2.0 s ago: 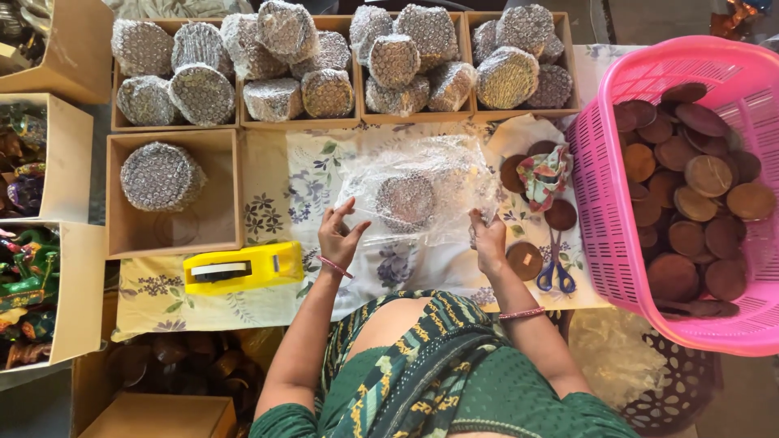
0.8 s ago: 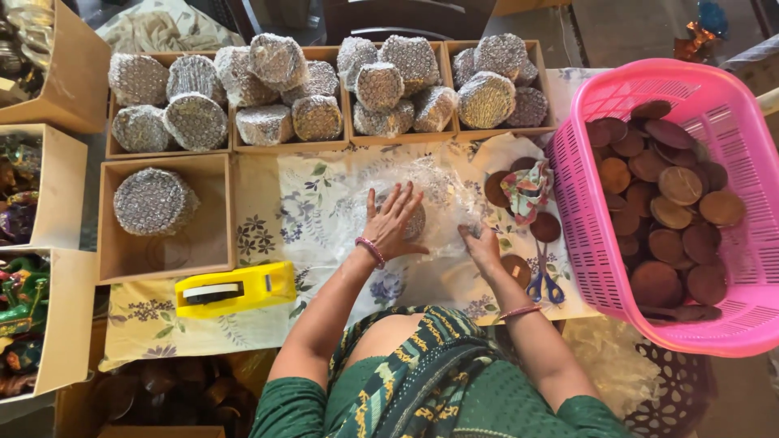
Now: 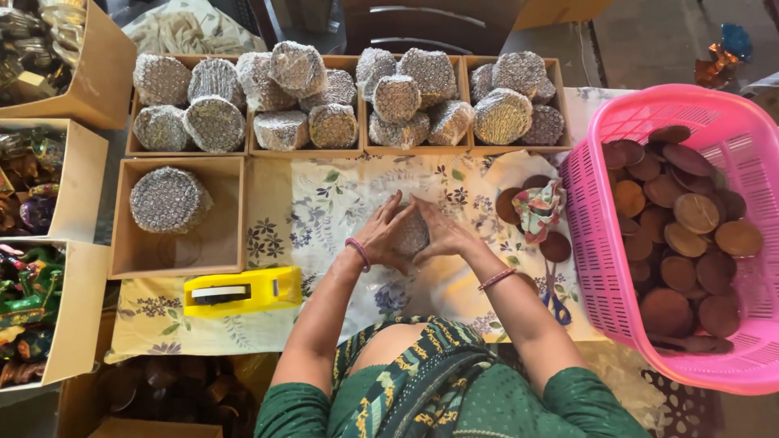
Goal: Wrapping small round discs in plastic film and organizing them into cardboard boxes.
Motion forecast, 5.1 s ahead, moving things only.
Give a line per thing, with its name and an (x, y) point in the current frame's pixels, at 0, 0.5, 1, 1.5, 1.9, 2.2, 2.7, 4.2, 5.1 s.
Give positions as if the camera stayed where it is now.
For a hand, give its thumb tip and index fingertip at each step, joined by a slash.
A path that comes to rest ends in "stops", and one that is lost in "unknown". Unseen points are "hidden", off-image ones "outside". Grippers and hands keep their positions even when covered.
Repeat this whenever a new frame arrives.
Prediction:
clear bubble wrap sheet: (408, 229) (404, 231) (407, 231) (398, 217) (402, 216) (396, 221) (402, 216) (382, 228) (398, 230)
stack of brown wooden discs: (408, 232) (404, 233) (403, 236) (392, 221) (393, 225) (392, 226) (392, 223) (387, 236) (387, 236)
left hand: (404, 274)/(412, 203) (399, 267)/(383, 200) (380, 234)/(389, 209) (386, 244)/(357, 214) (353, 245)/(337, 230) (395, 244)/(386, 235) (409, 263)/(396, 230) (367, 200)/(369, 195) (387, 197)/(385, 197)
right hand: (414, 263)/(413, 195) (409, 261)/(420, 196) (419, 245)/(434, 213) (411, 247)/(421, 216) (463, 260)/(463, 235) (420, 248)/(414, 231) (478, 204)/(491, 191) (387, 195)/(389, 193) (405, 200)/(406, 199)

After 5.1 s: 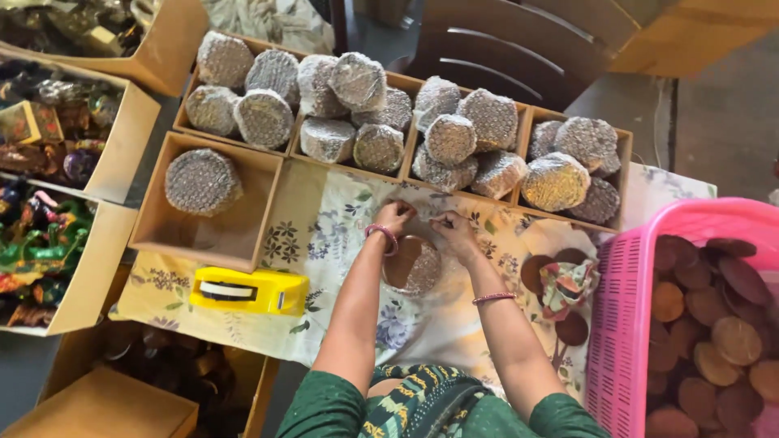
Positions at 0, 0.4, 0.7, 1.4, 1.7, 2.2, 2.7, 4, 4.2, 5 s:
clear bubble wrap sheet: (416, 249) (421, 241) (423, 231) (429, 232) (418, 237) (418, 238) (425, 236) (411, 241) stops
stack of brown wooden discs: (410, 264) (410, 264) (422, 240) (421, 244) (420, 241) (417, 244) (424, 241) (412, 255) stops
left hand: (415, 214)/(412, 212) (415, 205)/(410, 190) (434, 242)/(414, 206) (430, 233)/(418, 214) (430, 232)/(419, 214) (414, 214)/(415, 213) (420, 225)/(416, 209) (381, 238)/(372, 235) (381, 232)/(378, 237) (419, 243)/(358, 217)
right hand: (431, 223)/(433, 221) (444, 217)/(452, 202) (440, 236)/(451, 223) (481, 226)/(497, 223) (448, 226)/(448, 227) (416, 249)/(416, 236) (451, 224)/(477, 215) (419, 268)/(422, 251) (419, 268)/(422, 250) (429, 258)/(428, 238)

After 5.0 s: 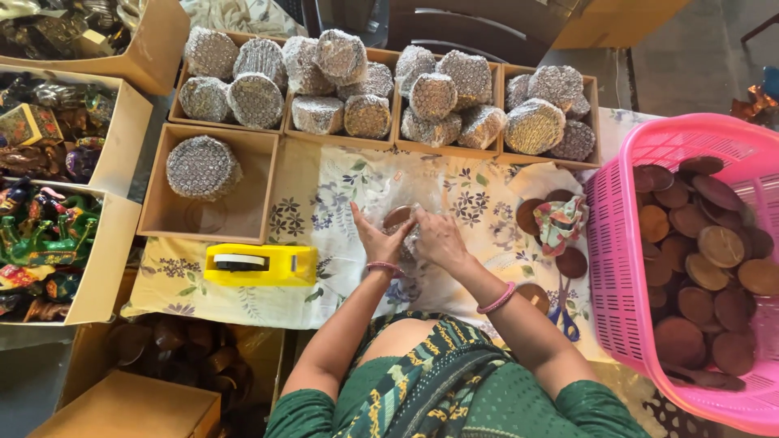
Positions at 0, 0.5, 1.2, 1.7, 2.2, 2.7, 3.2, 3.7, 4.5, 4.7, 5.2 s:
clear bubble wrap sheet: (405, 217) (407, 223) (415, 223) (420, 222) (420, 220) (413, 214) (412, 216) (411, 222) (426, 219) (420, 222) (411, 226)
stack of brown wooden discs: (403, 230) (406, 234) (412, 232) (413, 231) (412, 230) (409, 232) (410, 227) (409, 232) (421, 230) (415, 233) (409, 234)
left hand: (409, 222)/(348, 204) (413, 230)/(360, 199) (411, 228)/(387, 210) (408, 233)/(411, 218) (406, 233)/(417, 221) (433, 253)/(416, 221) (430, 247)/(426, 226) (418, 260)/(428, 229) (425, 232)/(421, 202) (405, 224)/(413, 218) (396, 213)/(377, 196)
right hand: (421, 236)/(417, 217) (385, 200)/(383, 184) (428, 199)/(428, 193) (457, 226)/(464, 223) (447, 216)/(451, 216) (417, 206)/(425, 204) (425, 204)/(426, 199) (423, 218)/(433, 215) (435, 221)/(439, 215) (430, 229)/(441, 226) (434, 226)/(440, 226)

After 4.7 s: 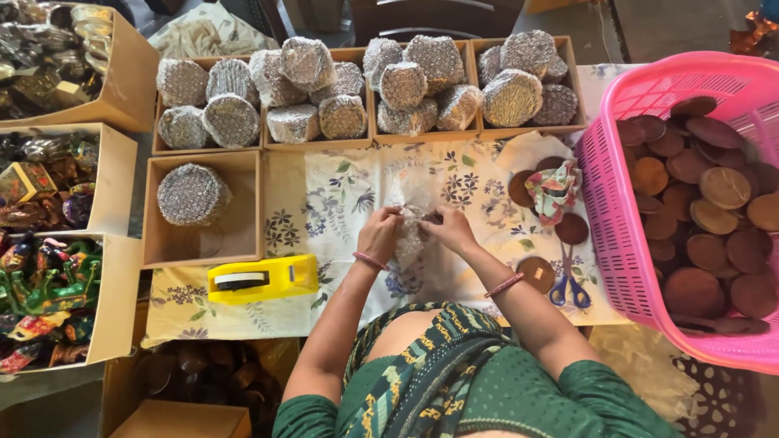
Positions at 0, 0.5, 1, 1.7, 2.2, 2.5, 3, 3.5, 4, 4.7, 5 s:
clear bubble wrap sheet: (410, 219) (402, 224) (407, 219) (415, 214) (411, 213) (410, 222) (394, 234) stops
left hand: (395, 224)/(402, 217) (383, 215)/(363, 200) (405, 213)/(408, 204) (420, 222)/(420, 213) (413, 223)/(414, 219) (401, 224)/(410, 210) (389, 260)/(388, 236) (386, 252)/(386, 231) (405, 248)/(386, 227) (399, 240)/(393, 228) (399, 239)/(395, 227)
right hand: (421, 224)/(433, 219) (425, 221)/(431, 220) (437, 198)/(421, 214) (428, 207)/(427, 213) (427, 206)/(422, 211) (438, 204)/(432, 201) (408, 257)/(415, 218) (393, 245)/(388, 233) (409, 194)/(407, 192) (431, 229)/(433, 231) (412, 233)/(413, 230)

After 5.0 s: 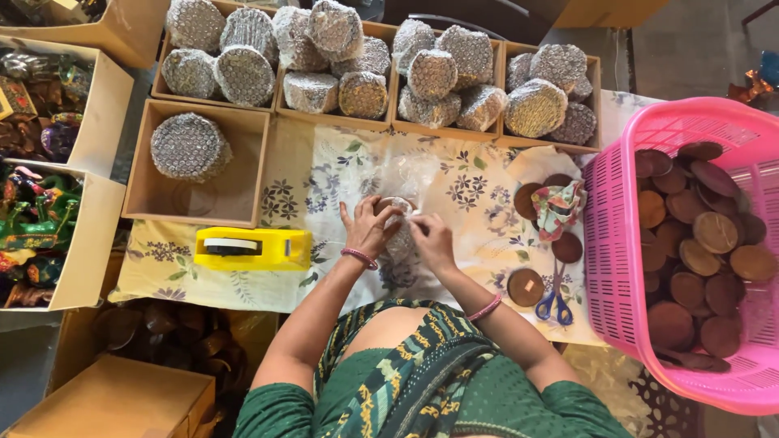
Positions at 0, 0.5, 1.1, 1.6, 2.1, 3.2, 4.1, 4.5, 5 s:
clear bubble wrap sheet: (399, 221) (398, 222) (392, 222) (398, 209) (400, 208) (397, 199) (393, 208) (394, 210) (398, 212)
left hand: (399, 226)/(398, 213) (400, 226)/(399, 212) (365, 206)/(360, 208) (395, 224)/(392, 204) (392, 221)/(381, 201) (417, 239)/(414, 212) (412, 239)/(404, 202) (410, 240)/(404, 201) (407, 227)/(408, 201)
right hand: (415, 222)/(416, 219) (410, 225)/(409, 217) (414, 222)/(413, 221) (410, 224)/(415, 216) (408, 225)/(422, 207) (419, 217)/(406, 156) (411, 223)/(422, 201) (428, 212)/(431, 214) (420, 218)/(426, 217)

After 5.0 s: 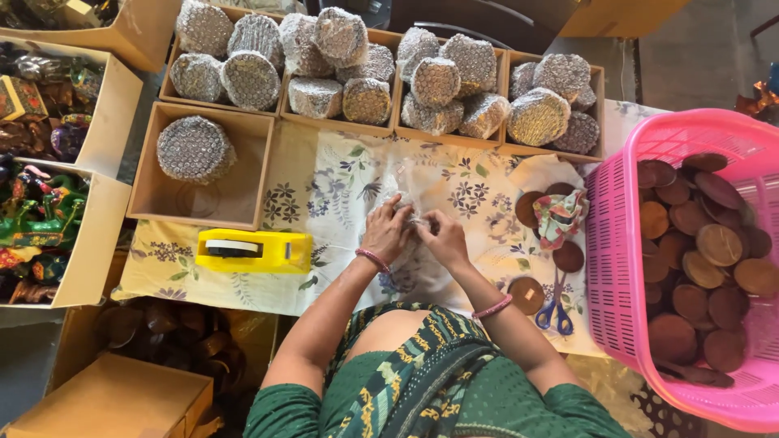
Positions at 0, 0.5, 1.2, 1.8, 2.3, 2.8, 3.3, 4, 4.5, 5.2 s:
left hand: (409, 231)/(410, 206) (407, 228)/(407, 218) (405, 231)/(405, 206) (386, 225)/(364, 194) (380, 224)/(382, 206) (395, 229)/(389, 205) (392, 226)/(393, 211) (414, 259)/(401, 212) (413, 251)/(403, 210) (416, 248)/(397, 217)
right hand: (422, 222)/(428, 222) (431, 215)/(428, 216) (415, 227)/(412, 216) (411, 223)/(421, 211) (410, 227)/(405, 217) (406, 214)/(396, 189) (404, 217)/(404, 216) (389, 182)/(417, 161) (408, 164)/(404, 168) (399, 215)/(394, 209)

